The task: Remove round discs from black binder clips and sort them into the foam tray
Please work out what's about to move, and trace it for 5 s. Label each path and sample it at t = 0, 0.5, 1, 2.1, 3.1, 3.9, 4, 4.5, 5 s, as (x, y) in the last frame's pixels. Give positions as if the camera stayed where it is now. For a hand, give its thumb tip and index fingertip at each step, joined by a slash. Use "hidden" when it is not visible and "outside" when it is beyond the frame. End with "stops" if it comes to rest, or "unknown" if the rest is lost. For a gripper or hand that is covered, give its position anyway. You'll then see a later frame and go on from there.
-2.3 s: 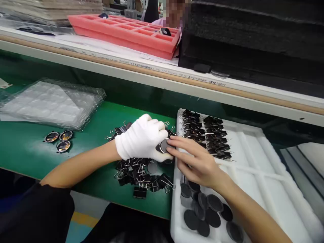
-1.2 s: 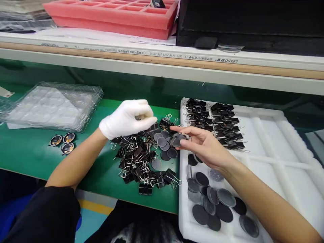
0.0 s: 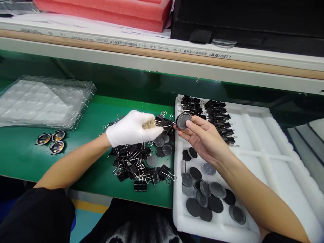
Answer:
grey round disc on a watch case: (183, 121) (154, 104) (135, 103) (129, 111) (116, 106) (117, 111) (117, 111) (121, 111) (121, 111)
black binder clip: (168, 125) (120, 112) hidden (126, 114) (116, 108) (113, 111) (113, 111) (117, 112) (116, 112)
black binder clip: hidden hidden hidden hidden (115, 117) (129, 112) (130, 112) (130, 111) (127, 111)
left hand: (160, 126)/(145, 130) (121, 106)/(106, 118) (120, 92)/(117, 95) (116, 97)/(117, 95) (104, 96)/(110, 108) (104, 99)/(107, 111) (104, 100)/(107, 112) (108, 101)/(110, 113) (109, 101)/(108, 113)
right hand: (184, 121)/(187, 121) (153, 103)/(150, 99) (132, 110)/(131, 102) (126, 117)/(125, 111) (112, 109)/(120, 114) (119, 91)/(125, 95) (118, 91)/(125, 97) (126, 91)/(128, 97) (121, 89)/(124, 95)

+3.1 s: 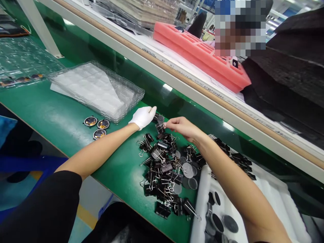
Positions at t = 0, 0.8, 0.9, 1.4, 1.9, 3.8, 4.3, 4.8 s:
grey round disc on a watch case: (160, 119) (155, 122) (155, 122) (159, 124) (159, 124) (267, 170) (262, 171) (262, 171)
black binder clip: (155, 119) (151, 120) (151, 120) (154, 122) (154, 122) (260, 166) (257, 168) (257, 168)
black binder clip: (160, 130) (163, 127) (163, 127) (164, 127) (163, 126) (274, 174) (269, 174) (269, 174)
round watch case with orange dial: (91, 122) (91, 122) (91, 122) (91, 122) (91, 122) hidden hidden (122, 135)
round watch case with orange dial: (100, 134) (100, 134) (100, 134) (100, 134) (100, 134) hidden hidden (124, 147)
right hand: (162, 123)/(165, 129) (165, 107)/(166, 111) (164, 107)/(164, 112) (170, 109)/(167, 113) (169, 107)/(165, 111) (273, 173)/(270, 164) (288, 171)/(280, 166) unknown

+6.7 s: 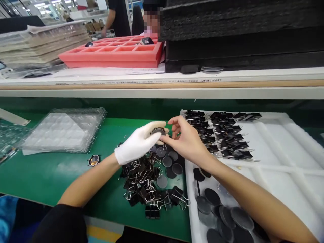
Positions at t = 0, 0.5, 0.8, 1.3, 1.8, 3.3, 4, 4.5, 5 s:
round watch case with orange dial: (158, 134) hidden hidden hidden hidden (125, 135) (125, 140) (125, 136) (126, 135)
grey round disc: (158, 131) hidden hidden hidden (125, 133) (125, 134) (125, 139) (125, 135) (126, 133)
black binder clip: hidden hidden (148, 127) (131, 130) (128, 134) hidden (120, 137) (120, 134) (121, 133)
left hand: (165, 133)/(167, 124) (130, 125)/(129, 126) (126, 132)/(129, 127) (128, 137)/(127, 131) (123, 140)/(124, 135) (124, 141)/(125, 127) (118, 142)/(125, 130) (121, 140)/(120, 136) (123, 139)/(120, 135)
right hand: (160, 137)/(167, 127) (164, 145)/(159, 145) (150, 124)/(148, 127) (136, 127)/(134, 130) (132, 126)/(130, 130) (125, 134)/(125, 134) (136, 130)/(138, 131) (139, 125)/(143, 131) (136, 127)/(138, 130)

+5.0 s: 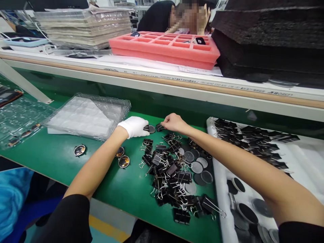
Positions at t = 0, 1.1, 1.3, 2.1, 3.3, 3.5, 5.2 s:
round watch case with orange dial: (151, 130) (154, 129) (155, 129) (161, 118) (298, 136) (295, 137) hidden
grey round disc: (151, 129) (153, 128) (155, 129) (161, 116) (299, 135) (296, 136) hidden
black binder clip: (146, 128) (149, 128) (150, 129) (156, 120) (286, 134) (283, 134) hidden
black binder clip: (159, 127) (161, 130) (161, 129) (167, 115) (306, 138) (303, 139) hidden
left hand: (149, 134)/(144, 130) (150, 132)/(145, 129) (151, 133)/(146, 129) (158, 115)/(150, 125) (156, 116)/(153, 118) (155, 117)/(152, 119) (123, 165)/(130, 148)
right hand: (162, 125)/(165, 128) (159, 111)/(158, 113) (160, 111)/(158, 113) (163, 118)/(163, 115) (296, 139)/(297, 135) (293, 140)/(292, 135) unknown

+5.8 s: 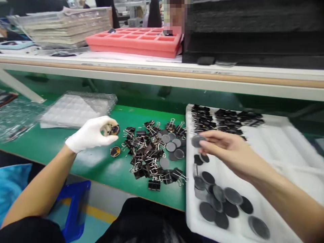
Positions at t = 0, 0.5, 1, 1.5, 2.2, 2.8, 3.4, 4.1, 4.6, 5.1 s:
round watch case with orange dial: (113, 130) (184, 138) (204, 123) (201, 131) (196, 133) (197, 129) (187, 131) (145, 101) (132, 111) (125, 114)
grey round disc: (198, 141) (182, 138) (200, 123) (195, 132) (194, 134) (196, 129) (186, 132) (150, 101) (135, 111) (129, 114)
black binder clip: hidden hidden hidden (186, 120) (177, 130) (183, 132) (178, 132) (144, 102) (131, 111) (125, 114)
black binder clip: hidden hidden hidden hidden hidden hidden hidden (170, 127) (170, 117) (143, 119)
left hand: (118, 136)/(118, 127) (183, 140)/(179, 132) (175, 114)/(172, 114) (184, 112)/(174, 116) (170, 135)/(157, 134) (176, 137)/(162, 138) (177, 136)/(170, 134) (145, 94)/(139, 110) (134, 106)/(126, 116) (129, 108)/(121, 117)
right hand: (200, 143)/(197, 140) (186, 135)/(187, 130) (199, 121)/(197, 122) (193, 131)/(192, 129) (191, 135)/(192, 134) (191, 132)/(192, 129) (185, 137)/(184, 133) (167, 130)/(166, 124) (170, 112)/(168, 113) (140, 113)/(143, 112)

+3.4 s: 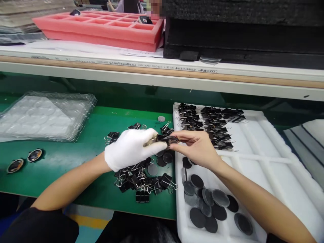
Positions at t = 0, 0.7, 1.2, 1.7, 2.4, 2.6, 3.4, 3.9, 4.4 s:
round watch case with orange dial: (171, 140) (128, 107) (115, 116) (108, 119) (116, 123) (118, 122) (124, 123) (117, 113) (147, 124)
grey round disc: (171, 138) (128, 106) (115, 115) (108, 119) (116, 122) (118, 121) (124, 122) (116, 112) (147, 123)
black binder clip: (162, 139) (120, 107) (110, 115) (104, 119) (111, 123) (113, 123) (116, 123) (112, 114) (142, 124)
black binder clip: hidden (156, 129) (154, 119) (126, 122) (130, 123) (131, 123) (132, 122) (122, 110) (152, 125)
left hand: (161, 144)/(154, 141) (121, 97)/(115, 116) (113, 109)/(103, 121) (107, 111)/(99, 123) (115, 119)/(108, 128) (115, 119)/(109, 129) (120, 119)/(113, 131) (113, 108)/(109, 123) (136, 114)/(124, 127)
right hand: (169, 145)/(168, 139) (153, 133)/(152, 126) (155, 113)/(153, 114) (121, 115)/(126, 114) (123, 102)/(126, 107) (126, 103)/(128, 108) (128, 103)/(130, 107) (111, 102)/(118, 104) (148, 126)/(157, 134)

